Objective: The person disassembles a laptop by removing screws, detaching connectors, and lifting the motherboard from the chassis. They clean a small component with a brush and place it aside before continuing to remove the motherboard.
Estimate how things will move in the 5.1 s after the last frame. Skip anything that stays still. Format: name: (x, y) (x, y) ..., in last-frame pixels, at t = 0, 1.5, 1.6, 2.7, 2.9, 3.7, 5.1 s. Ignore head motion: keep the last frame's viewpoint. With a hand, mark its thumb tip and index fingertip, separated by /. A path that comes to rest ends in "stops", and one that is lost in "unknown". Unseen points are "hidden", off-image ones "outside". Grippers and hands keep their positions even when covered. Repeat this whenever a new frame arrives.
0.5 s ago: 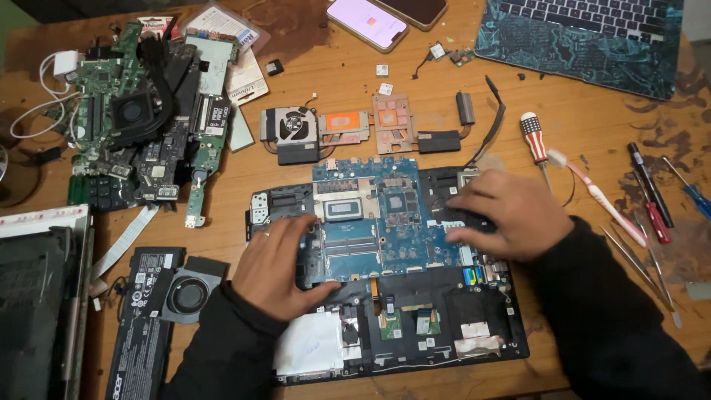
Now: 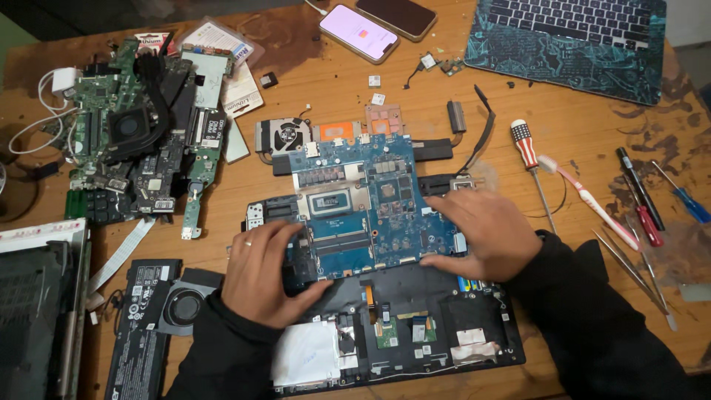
blue laptop motherboard: (361, 214) (362, 181) (364, 178) (354, 194) (355, 193) (348, 216) (321, 209)
pink and white toothbrush: (589, 201) (589, 201) (589, 201) (589, 201) (589, 201) (589, 201) (562, 164)
left hand: (325, 283)/(295, 226) (318, 272)/(296, 252) (327, 274)/(315, 260) (293, 252)/(308, 256) (295, 252)/(306, 265) (312, 283)/(318, 233) (309, 275)/(321, 245)
right hand: (426, 266)/(429, 199) (429, 246)/(447, 187) (430, 248)/(451, 186) (419, 261)/(434, 189) (420, 260)/(434, 189) (418, 282)/(425, 204) (551, 161)/(576, 156)

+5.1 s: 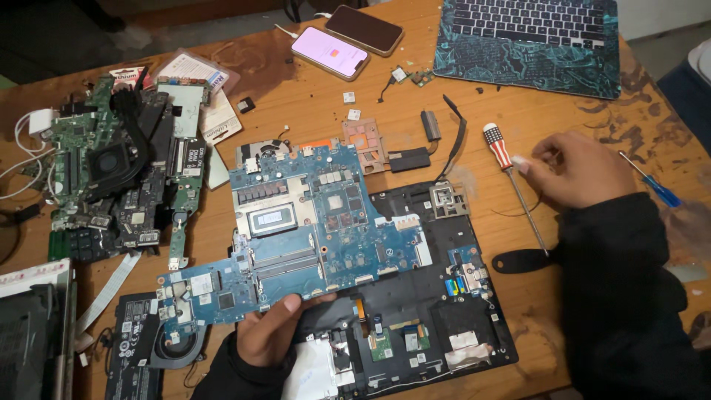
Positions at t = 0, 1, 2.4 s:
pink and white toothbrush: (531, 169) (536, 168) (552, 144)
left hand: (291, 299)/(302, 267) (287, 305)/(307, 293) (286, 304)/(300, 278)
right hand: (521, 167)/(544, 160) (541, 173)/(549, 173) (554, 146)/(569, 147)

